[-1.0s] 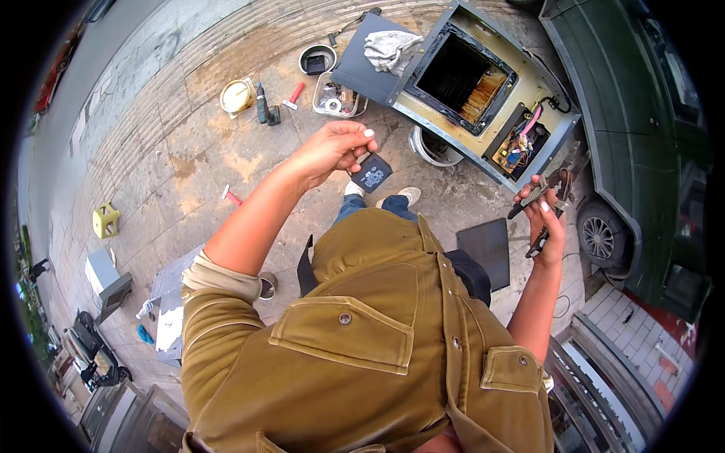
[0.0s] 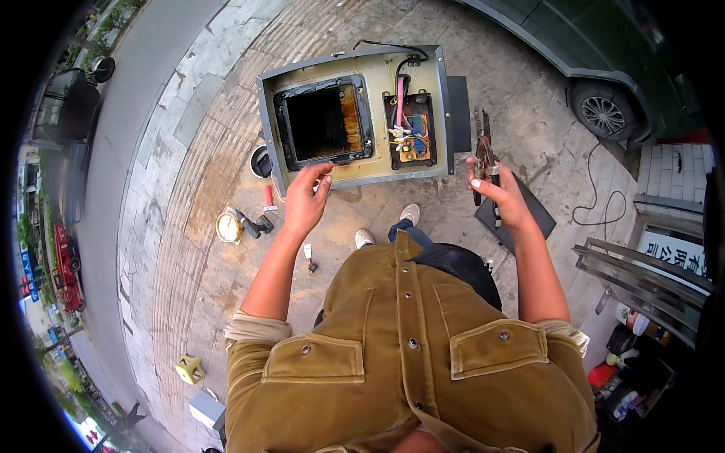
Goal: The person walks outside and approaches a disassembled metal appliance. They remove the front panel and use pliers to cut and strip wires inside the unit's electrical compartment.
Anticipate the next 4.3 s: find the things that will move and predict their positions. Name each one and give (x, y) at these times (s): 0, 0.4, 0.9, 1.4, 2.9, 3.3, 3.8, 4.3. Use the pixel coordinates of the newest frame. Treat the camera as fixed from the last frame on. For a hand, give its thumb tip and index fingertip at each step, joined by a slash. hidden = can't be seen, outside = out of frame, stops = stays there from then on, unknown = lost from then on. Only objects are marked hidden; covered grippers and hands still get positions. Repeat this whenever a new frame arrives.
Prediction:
pliers with taped handles: (486, 164) (502, 161) (439, 133) (443, 135) (446, 125) (462, 118) (464, 154) (435, 147)
bundle of colored wires with white connectors: (402, 135) (408, 135) (414, 146) (418, 149) (415, 136) (415, 139) (409, 132) (412, 129)
left hand: (327, 179)/(328, 168) (409, 154)/(406, 135) (408, 165)/(410, 153) (411, 132)/(416, 124) (424, 101)/(429, 96) (412, 123)/(417, 117) (416, 114)/(413, 112) (419, 114)/(416, 109)
right hand: (474, 182)/(469, 165) (492, 176)/(485, 162) (432, 152)/(423, 142) (440, 153)/(431, 146) (439, 146)/(429, 132) (455, 142)/(443, 126) (464, 153)/(441, 158) (442, 138)/(410, 154)

